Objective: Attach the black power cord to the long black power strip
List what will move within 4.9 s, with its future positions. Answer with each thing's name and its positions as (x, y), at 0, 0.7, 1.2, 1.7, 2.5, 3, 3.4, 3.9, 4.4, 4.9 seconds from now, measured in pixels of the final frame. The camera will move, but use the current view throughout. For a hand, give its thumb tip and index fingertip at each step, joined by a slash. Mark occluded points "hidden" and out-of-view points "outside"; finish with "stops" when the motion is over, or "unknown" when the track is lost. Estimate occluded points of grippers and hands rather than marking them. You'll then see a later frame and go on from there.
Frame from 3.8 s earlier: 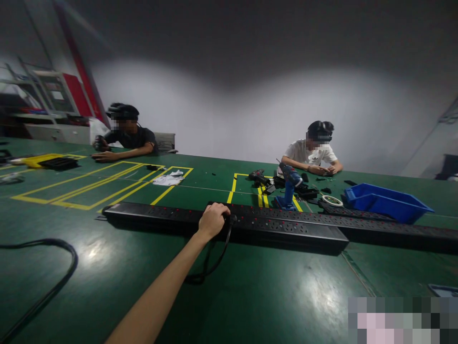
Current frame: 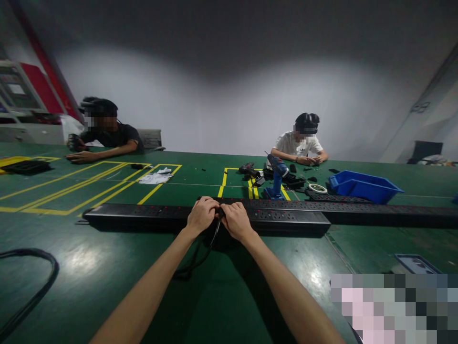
black power cord with plug: (210, 247) (211, 248) (212, 247) (212, 248) (212, 247) (212, 246) (212, 247) (212, 246) (212, 245) (213, 238)
right hand: (221, 215)/(221, 209) (223, 216)/(220, 207) (224, 216)/(220, 208) (223, 215)/(221, 207) (222, 214)/(220, 207) (222, 214)/(220, 206) (223, 216)/(218, 207) (224, 214)/(219, 205) (223, 215)/(219, 206) (225, 203)/(225, 196)

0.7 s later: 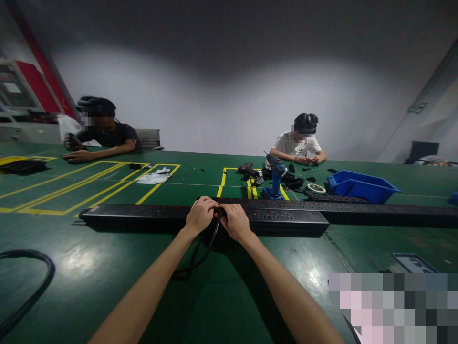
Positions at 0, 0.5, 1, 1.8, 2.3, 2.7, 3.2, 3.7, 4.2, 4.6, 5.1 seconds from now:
black power cord with plug: (210, 248) (212, 248) (212, 248) (211, 247) (211, 246) (212, 247) (211, 245) (212, 245) (213, 238) (221, 252) (213, 267)
right hand: (222, 216)/(219, 207) (223, 216)/(219, 208) (222, 215)/(220, 207) (221, 214)/(219, 207) (221, 214)/(219, 206) (222, 216)/(217, 207) (223, 214)/(218, 205) (222, 215)/(218, 206) (224, 203)/(224, 196) (219, 216)/(218, 208) (209, 236)/(206, 226)

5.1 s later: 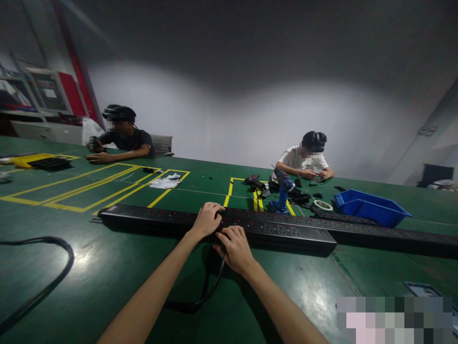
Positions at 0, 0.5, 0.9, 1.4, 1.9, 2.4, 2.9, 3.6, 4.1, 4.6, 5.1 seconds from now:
black power cord with plug: (218, 278) (216, 279) (218, 282) (218, 282) (218, 282) (218, 282) (218, 282) (218, 282) (217, 281) (208, 278) (222, 260)
long black power strip: (223, 225) (219, 226) (217, 226) (217, 226) (212, 226) stops
left hand: (220, 214)/(224, 210) (226, 218)/(213, 202) (226, 217)/(213, 204) (226, 217)/(212, 203) (221, 217)/(209, 203) (216, 216)/(203, 207) (216, 216)/(202, 209) stops
right hand: (217, 245)/(215, 235) (224, 250)/(213, 236) (277, 222)/(276, 214) (325, 236)/(335, 235) (323, 235)/(326, 237) (319, 232)/(321, 234) (314, 230)/(317, 231) (272, 223)/(271, 220) (230, 244)/(221, 235) (220, 246)/(220, 235) (236, 229)/(240, 220)

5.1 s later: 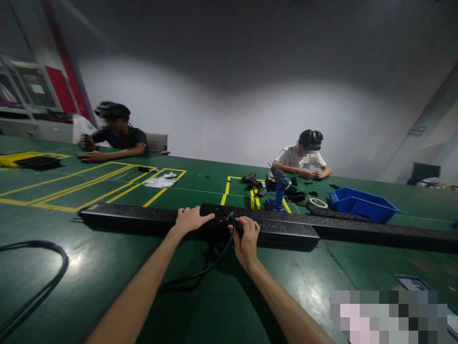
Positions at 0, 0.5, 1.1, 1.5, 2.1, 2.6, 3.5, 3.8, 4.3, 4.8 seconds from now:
left hand: (214, 214)/(199, 209) (214, 214)/(199, 209) (214, 214)/(200, 210) (214, 214)/(200, 210) (214, 214)/(200, 210) (214, 214)/(200, 210) (223, 219)/(231, 211) (224, 221)/(230, 212) (221, 220)/(230, 212) (224, 221)/(231, 214)
right hand: (233, 226)/(237, 218) (233, 227)/(231, 219) (234, 226)/(231, 220) (233, 227)/(231, 220) (233, 227)/(230, 220) stops

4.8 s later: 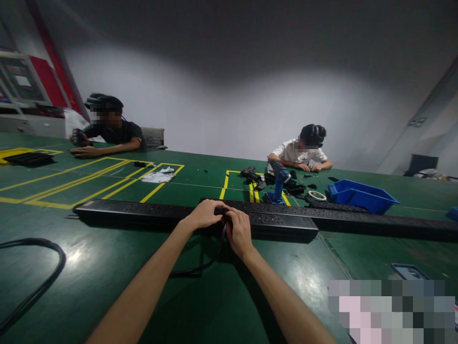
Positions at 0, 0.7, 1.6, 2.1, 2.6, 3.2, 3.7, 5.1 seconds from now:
left hand: (223, 215)/(230, 208) (223, 215)/(231, 208) (232, 196)/(238, 193) (239, 201)/(240, 201) (238, 201)/(239, 202) (234, 202)/(237, 201) (235, 197)/(230, 200) (218, 212)/(226, 211)
right hand: (229, 221)/(226, 214) (229, 219)/(226, 211) (233, 220)/(229, 212) (235, 221)/(230, 211) (228, 223)/(227, 214) (246, 220)/(241, 211) (242, 221)/(241, 215) (229, 219)/(224, 212)

